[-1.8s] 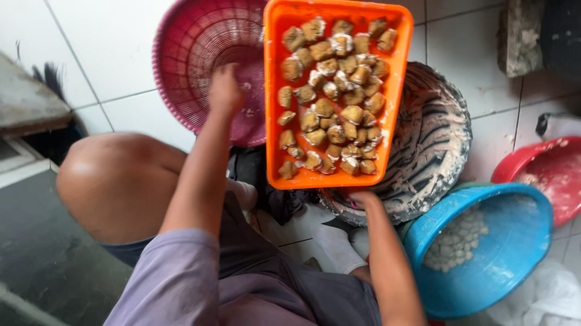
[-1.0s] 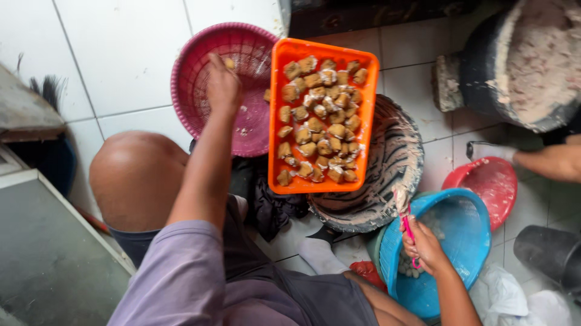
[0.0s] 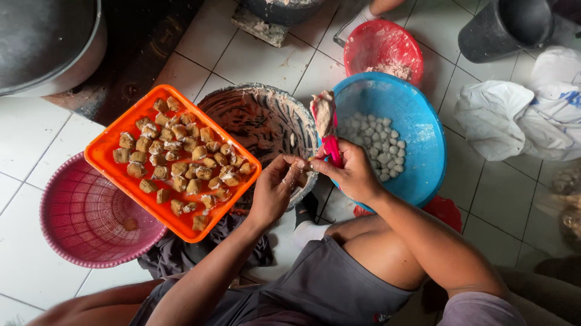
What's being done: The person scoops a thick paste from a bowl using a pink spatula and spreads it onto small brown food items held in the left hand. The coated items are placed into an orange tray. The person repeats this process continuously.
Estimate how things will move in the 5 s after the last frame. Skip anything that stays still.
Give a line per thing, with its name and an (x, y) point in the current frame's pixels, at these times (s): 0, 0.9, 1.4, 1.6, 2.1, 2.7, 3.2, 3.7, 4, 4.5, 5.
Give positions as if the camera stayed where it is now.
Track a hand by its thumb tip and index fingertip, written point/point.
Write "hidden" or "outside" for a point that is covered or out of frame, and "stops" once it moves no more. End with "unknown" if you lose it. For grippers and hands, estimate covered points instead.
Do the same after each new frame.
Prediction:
pink spatula: (329, 136) (307, 135) (316, 137) (277, 157) (309, 153) (301, 145) (274, 160) (278, 187) (281, 204) (333, 191) (330, 208)
brown fried tofu piece: (304, 165) (277, 147) (252, 146) (243, 151) (222, 162) hidden hidden hidden hidden hidden hidden
left hand: (299, 163)/(303, 165) (272, 173)/(271, 136) (251, 150)/(244, 134) (243, 149)/(239, 134) (228, 176)/(220, 160) (134, 179)/(124, 174) (145, 224)/(133, 223) (143, 222)/(136, 222) (107, 237)/(100, 234) (169, 214)/(168, 212) (150, 201)/(148, 197)
right hand: (314, 164)/(319, 161) (317, 148)/(315, 136) (324, 149)/(327, 135) (303, 161)/(304, 146) (317, 165)/(303, 163) (312, 156)/(310, 161) (281, 175)/(279, 172) (260, 205)/(263, 208) (283, 200)/(290, 202) (336, 203)/(343, 207) (332, 230)/(333, 222)

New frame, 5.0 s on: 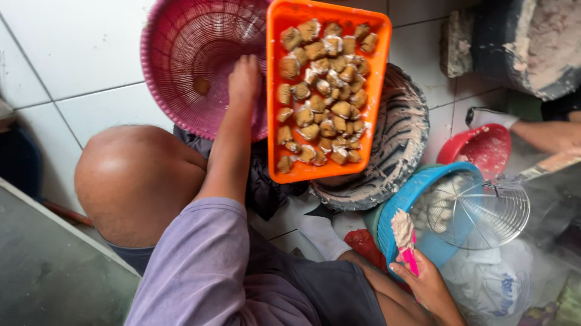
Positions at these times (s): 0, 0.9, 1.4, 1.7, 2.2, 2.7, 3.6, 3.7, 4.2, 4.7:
pink spatula: (407, 249) (522, 248) (531, 260) (526, 257) (516, 239) (542, 255) (507, 246) (495, 241) (471, 226) (486, 239)
brown fried tofu piece: hidden hidden (409, 207) (407, 207) (446, 172) (443, 174) (428, 167) (429, 163) (418, 161) (306, 83)
left hand: (253, 68)/(253, 62) (476, 263)/(497, 268) (467, 260)/(470, 249) (475, 248)/(475, 250) (523, 246)/(527, 227) (511, 252)/(523, 222) (523, 245)/(544, 234) (519, 244)/(537, 230) (507, 242)/(530, 217) (355, 173)/(359, 149)
right hand: (394, 265)/(396, 259) (483, 263)/(492, 256) (499, 276)/(492, 270) (497, 270)/(494, 264) (511, 262)/(495, 251) (536, 277)/(544, 269) (502, 271)/(495, 261) (492, 268)/(479, 257) (476, 256)/(465, 249) (485, 262)/(464, 247)

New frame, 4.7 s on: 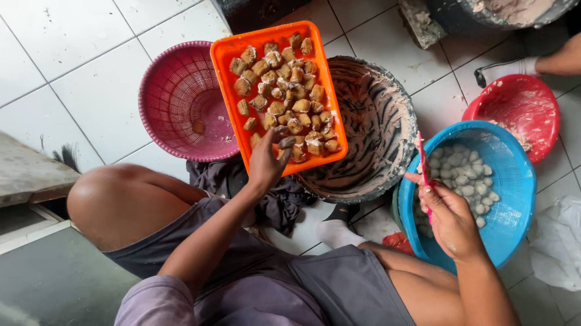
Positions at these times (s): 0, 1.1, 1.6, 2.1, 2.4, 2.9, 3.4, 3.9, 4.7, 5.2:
orange plastic tray: (280, 98) (280, 98) (280, 98) (280, 98) (280, 98) (280, 98) (280, 98) (280, 98) (281, 94) (313, 108)
pink spatula: (423, 168) (358, 146) (343, 129) (344, 138) (345, 144) (347, 154) (360, 170) (376, 142) (344, 165) hidden
brown fried tofu piece: (259, 102) (259, 102) (259, 102) (259, 102) (259, 102) (259, 102) (259, 102) (259, 102) (259, 90) (274, 110)
left hand: (290, 148)/(284, 126) (208, 123)/(185, 107) (215, 132)/(210, 124) (217, 137)/(216, 136) (217, 132)/(217, 131) (207, 126)/(205, 130) (223, 130)/(225, 131) (222, 113)/(217, 109) (239, 94)/(250, 100) (252, 120)/(267, 119)
right hand: (427, 189)/(411, 184) (349, 142)/(346, 142) (326, 138)/(328, 139) (311, 150)/(310, 148) (312, 151)/(309, 148) (348, 149)/(349, 165) (365, 154)/(362, 167) (374, 154)/(370, 161) (347, 173)/(345, 175) (381, 212)/(360, 183)

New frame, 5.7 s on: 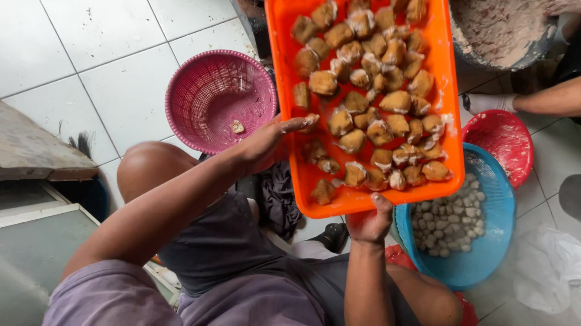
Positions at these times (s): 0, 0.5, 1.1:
orange plastic tray: (365, 95) (139, 33) (87, 40)
left hand: (305, 116)/(318, 112) (82, 65)/(99, 54) (71, 71)/(78, 63)
right hand: (377, 198)/(374, 165) (328, 156)/(318, 131) (323, 176)/(314, 168)

